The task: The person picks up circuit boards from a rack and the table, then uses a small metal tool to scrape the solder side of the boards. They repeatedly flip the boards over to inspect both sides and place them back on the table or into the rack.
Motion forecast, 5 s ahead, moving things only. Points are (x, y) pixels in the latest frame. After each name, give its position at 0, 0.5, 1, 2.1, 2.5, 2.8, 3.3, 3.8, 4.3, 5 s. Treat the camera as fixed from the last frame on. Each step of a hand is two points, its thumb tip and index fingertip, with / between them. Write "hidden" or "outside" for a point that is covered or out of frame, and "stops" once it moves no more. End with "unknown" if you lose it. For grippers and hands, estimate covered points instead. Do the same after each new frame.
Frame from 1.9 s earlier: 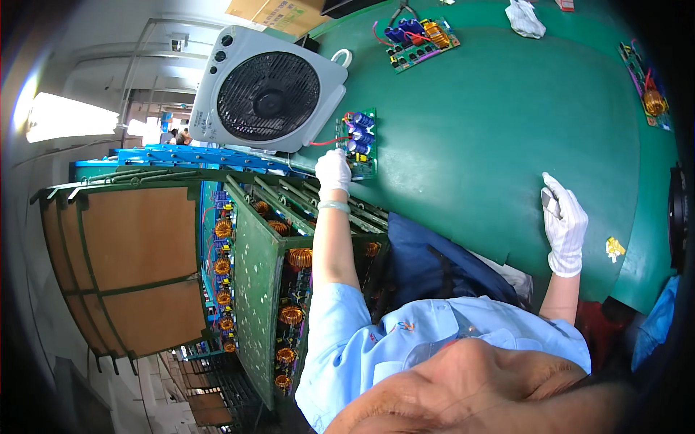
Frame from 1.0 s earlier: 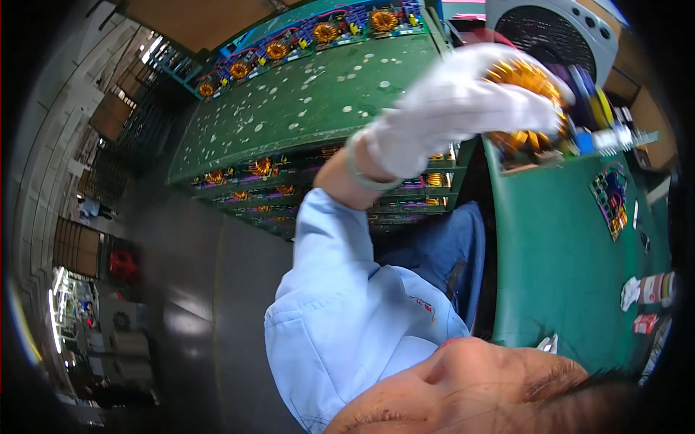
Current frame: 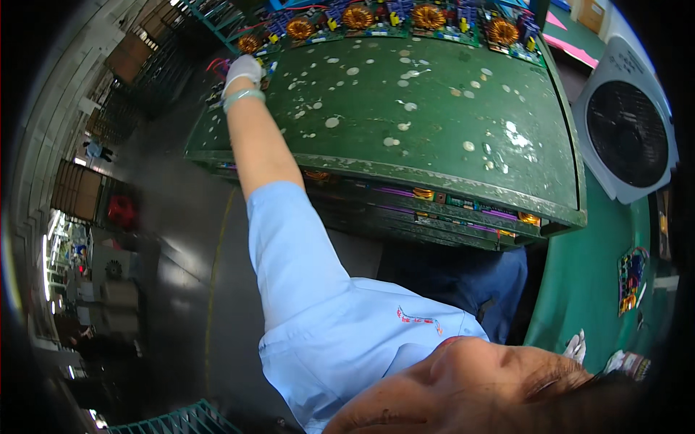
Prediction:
green circuit board with copper coil: (241, 79) (252, 71) (248, 71) (265, 85) hidden hidden hidden hidden hidden hidden
green circuit board with copper coil: outside outside outside outside outside outside outside (564, 424) (577, 372) (569, 365)
small metal scraper blade: hidden hidden hidden hidden hidden outside hidden hidden hidden (564, 392)
left hand: (258, 67)/(253, 69) (269, 66)/(259, 55) (259, 68)/(250, 58) (461, 199)/(475, 190) (576, 340)/(580, 342) (568, 375)/(570, 373) (605, 317)/(601, 317) (597, 335)/(594, 335) (589, 344)/(594, 346) (582, 347)/(587, 352)
right hand: (576, 336)/(580, 333) (588, 314)/(591, 307) (578, 319)/(581, 313) (566, 377)/(572, 371) (529, 421)/(535, 418) outside (549, 433)/outside (555, 416)/(557, 426) (566, 373)/(580, 368) (566, 385)/(570, 378)

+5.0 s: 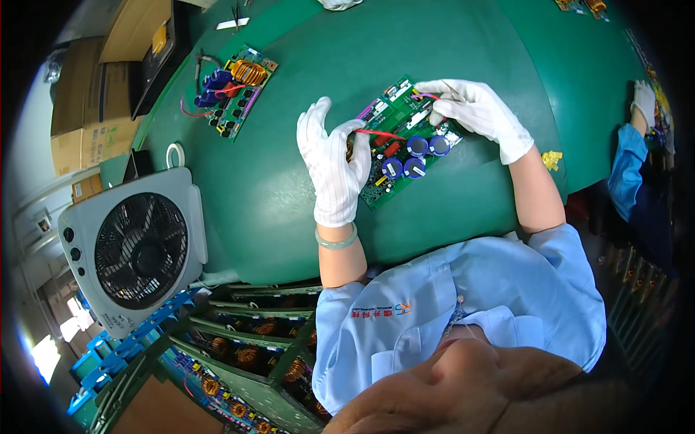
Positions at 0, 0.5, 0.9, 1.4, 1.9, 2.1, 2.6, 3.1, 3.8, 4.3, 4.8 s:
green circuit board with copper coil: (400, 143) (406, 141) (398, 135) (392, 145) (396, 145) (403, 149) (440, 190) stops
small metal scraper blade: (446, 88) (455, 91) (457, 86) (461, 85) (450, 68) (446, 63) (409, 131) (405, 117) (431, 127) (434, 115) (445, 102)
left hand: (359, 135)/(360, 121) (374, 131)/(355, 96) (406, 178)/(413, 169) (374, 150)/(381, 140) (375, 159)/(340, 124) (375, 156)/(348, 124) (414, 177)/(390, 134) (414, 173)/(394, 137) (411, 172)/(391, 137) (404, 169)/(389, 136) (399, 168)/(386, 135)
right hand: (434, 103)/(419, 90) (439, 111)/(430, 112) (446, 108)/(433, 111) (448, 107)/(435, 107) (453, 61)/(446, 53) (439, 76)/(438, 68) (421, 162)/(433, 132) (418, 135)/(428, 118) (441, 138)/(465, 123) (441, 127)/(464, 121) (461, 123)/(469, 111)

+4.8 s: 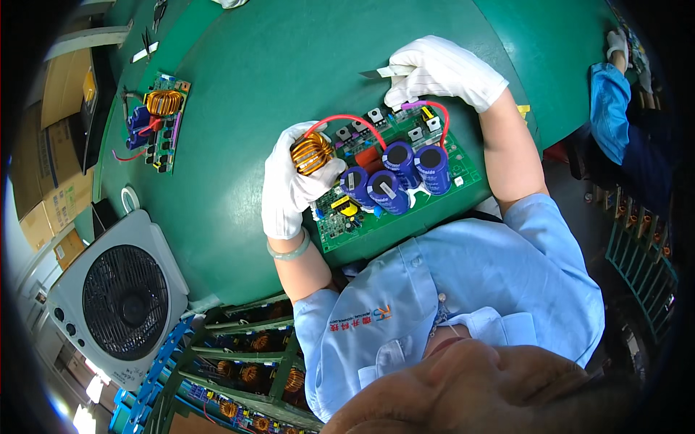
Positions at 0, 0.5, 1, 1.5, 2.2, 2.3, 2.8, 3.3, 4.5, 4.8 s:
green circuit board with copper coil: (386, 176) (382, 174) (370, 168) (356, 165) (353, 156) (352, 157) (351, 161) (361, 161) (363, 79) (362, 91)
small metal scraper blade: (377, 74) (389, 82) (410, 87) (373, 100) (385, 90) (382, 90) (401, 53) (394, 82) hidden hidden
left hand: (339, 161)/(315, 128) (337, 163)/(316, 129) (321, 151)/(308, 123) (317, 141)/(306, 120) (314, 134)/(308, 118) (314, 135)/(307, 118) (314, 144)/(303, 120) (315, 140)/(307, 118) (405, 184)/(402, 149) (271, 127)/(239, 113)
right hand: (400, 93)/(408, 77) (394, 108)/(409, 96) (428, 125)/(433, 105) (385, 129)/(403, 110) (403, 127)/(413, 102) (401, 126)/(410, 102) (416, 92)/(399, 77) (420, 121)/(396, 98) (393, 26)/(397, 11) (448, 109)/(410, 55)

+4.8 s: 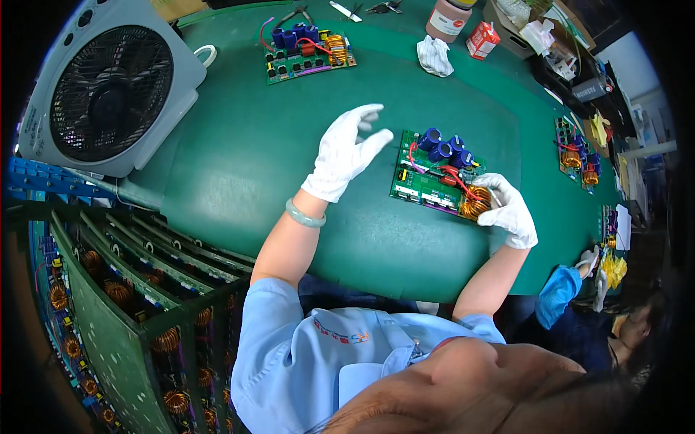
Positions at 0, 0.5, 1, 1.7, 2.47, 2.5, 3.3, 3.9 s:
green circuit board with copper coil: (440, 177) (437, 183) (437, 194) stops
left hand: (390, 140)/(380, 113) (418, 202)/(428, 133) (422, 190)/(421, 151) (406, 195)/(420, 153) (394, 147)/(408, 122) (394, 143)/(407, 118) (420, 193)/(435, 152) (379, 127)/(396, 133)
right hand: (478, 221)/(478, 182) (462, 220)/(461, 184) (469, 207)/(466, 178) (476, 190)/(469, 177) (481, 183)/(469, 178) (481, 183)/(469, 178) (472, 178)/(466, 178) (474, 182)/(467, 178)

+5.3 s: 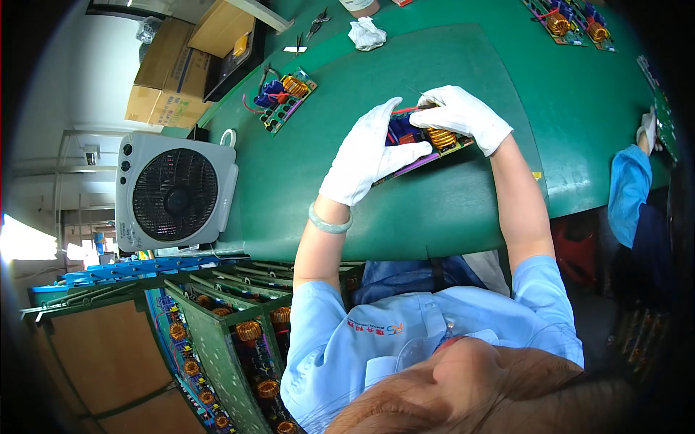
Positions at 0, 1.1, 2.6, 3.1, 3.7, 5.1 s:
left hand: (430, 153)/(395, 104) (332, 159)/(362, 152) (397, 201)/(375, 165) (403, 203)/(381, 169) (336, 206)/(325, 196) unknown
right hand: (413, 120)/(428, 118) (421, 118)/(431, 120) (423, 119)/(432, 119) (422, 119)/(432, 121) (425, 119)/(433, 121) (431, 121)/(433, 119)

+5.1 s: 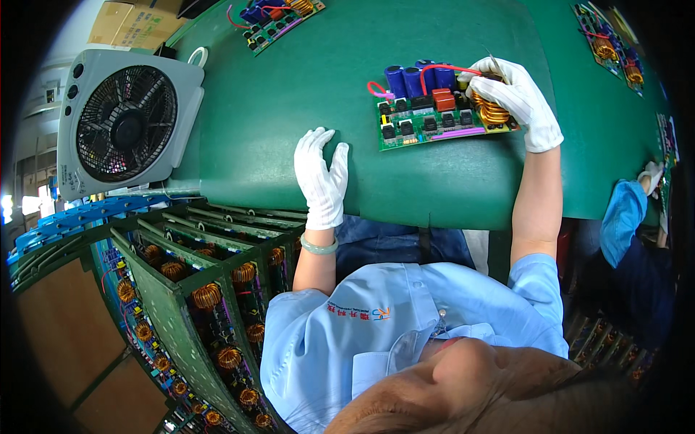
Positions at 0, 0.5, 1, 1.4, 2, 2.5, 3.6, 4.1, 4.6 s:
green circuit board with copper coil: (443, 106) (444, 107) (444, 107) (442, 82) (441, 81) (440, 82) stops
small metal scraper blade: (493, 68) (493, 69) (493, 69) (479, 21) (479, 25) (476, 29) stops
right hand: (470, 81)/(468, 79) (471, 83)/(468, 80) (471, 80)/(468, 81) (465, 38)/(464, 57) (461, 42)/(463, 60) (459, 44)/(460, 60) stops

